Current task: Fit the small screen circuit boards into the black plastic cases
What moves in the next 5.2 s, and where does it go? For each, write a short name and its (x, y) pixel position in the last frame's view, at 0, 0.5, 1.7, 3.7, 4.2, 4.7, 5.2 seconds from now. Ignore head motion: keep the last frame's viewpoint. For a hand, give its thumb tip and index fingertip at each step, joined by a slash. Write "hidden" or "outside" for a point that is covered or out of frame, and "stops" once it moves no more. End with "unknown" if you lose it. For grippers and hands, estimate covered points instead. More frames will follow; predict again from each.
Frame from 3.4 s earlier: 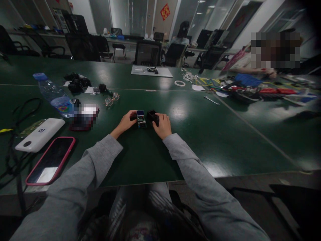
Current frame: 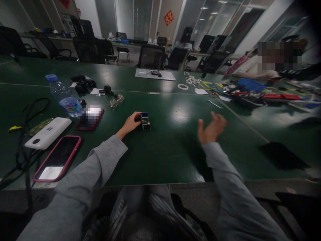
green circuit board with small screen: (145, 120) (147, 118) (154, 116) hidden hidden (221, 118) (137, 126)
black plastic case: (283, 156) (283, 156) (283, 156) hidden hidden (221, 120) (138, 128)
left hand: (142, 122)/(142, 114) (143, 121)/(142, 112) (140, 118)/(141, 112) (141, 120)/(144, 117) (141, 120)/(144, 117) (142, 119)/(144, 117) (140, 112)/(142, 113)
right hand: (190, 121)/(197, 111) (148, 125)/(149, 116) (157, 114)/(160, 112) unknown

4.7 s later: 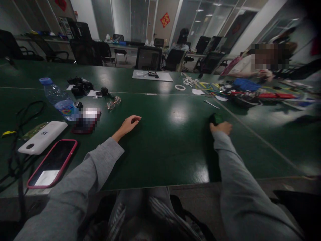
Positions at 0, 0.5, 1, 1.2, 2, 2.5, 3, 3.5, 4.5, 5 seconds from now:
green circuit board with small screen: (217, 118) (134, 128) (136, 126) (146, 122) stops
black plastic case: (216, 121) (134, 131) (136, 128) (145, 124) (147, 123) (147, 120) (148, 118) (147, 116) stops
left hand: (138, 121)/(141, 119) (137, 114)/(139, 115) (134, 112)/(140, 116) (131, 111)/(137, 115) (141, 120)/(143, 118) (143, 120)/(143, 113) (143, 122)/(142, 112) stops
right hand: (206, 116)/(214, 112) (158, 125)/(158, 118) (137, 142)/(133, 134) (161, 119)/(159, 121) (150, 125)/(150, 118) (148, 124)/(151, 113) stops

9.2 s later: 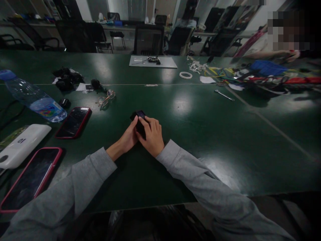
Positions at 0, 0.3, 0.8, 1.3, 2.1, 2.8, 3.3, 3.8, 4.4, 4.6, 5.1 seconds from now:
left hand: (137, 116)/(147, 116) (127, 112)/(143, 116) (129, 112)/(145, 115) (142, 126)/(141, 115) (139, 124)/(140, 116) (140, 123)/(137, 114) (138, 121)/(136, 115) (138, 122)/(136, 114) (139, 122)/(136, 115) stops
right hand: (139, 131)/(139, 117) (138, 131)/(143, 116) (141, 128)/(145, 120) (145, 125)/(150, 119) (145, 125)/(151, 119) (144, 126)/(152, 121) (144, 127)/(153, 121) (144, 127)/(152, 121) (143, 128)/(152, 121) (143, 128)/(151, 122) (140, 129)/(148, 120)

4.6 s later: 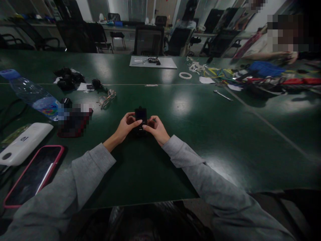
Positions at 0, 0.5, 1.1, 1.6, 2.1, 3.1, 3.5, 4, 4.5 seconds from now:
green circuit board with small screen: (141, 119) (141, 118) (146, 117) (145, 117) (132, 120) (133, 122) (133, 123) (132, 122) (139, 120)
black plastic case: (141, 120) (141, 120) (145, 118) (143, 120) (133, 122) (164, 104) (152, 116) (151, 118) (154, 120)
left hand: (140, 122)/(136, 114) (141, 121)/(136, 114) (137, 116)/(139, 114) (128, 110)/(142, 116) (123, 109)/(140, 117) (121, 109)/(138, 112) (122, 109)/(139, 111) stops
right hand: (143, 127)/(151, 121) (141, 128)/(148, 119) (139, 128)/(147, 115) (138, 130)/(145, 113) (127, 141)/(133, 117) (156, 119)/(171, 102) (152, 122)/(153, 109) (150, 123)/(153, 112) (136, 128)/(140, 114)

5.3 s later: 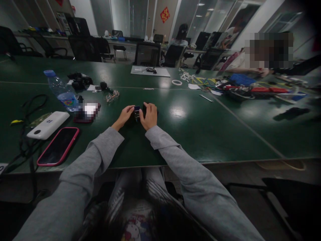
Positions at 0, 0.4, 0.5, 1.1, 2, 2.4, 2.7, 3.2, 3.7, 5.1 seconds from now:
black plastic case: (146, 110) (152, 110) (152, 111) (152, 115) (150, 114) (149, 114) (150, 114) (149, 114) (150, 114) (153, 113)
left hand: (135, 108)/(136, 106) (136, 110)/(136, 106) (136, 110)/(136, 106) (128, 108)/(129, 105) (141, 123)/(134, 109) stops
right hand: (141, 111)/(145, 103) (152, 113)/(156, 107) (152, 113)/(156, 108) (169, 111)/(167, 105) (147, 118)/(151, 109) (149, 118)/(151, 110) (148, 118)/(151, 110) (148, 118)/(152, 110) (148, 119)/(151, 110) (151, 114)/(159, 109)

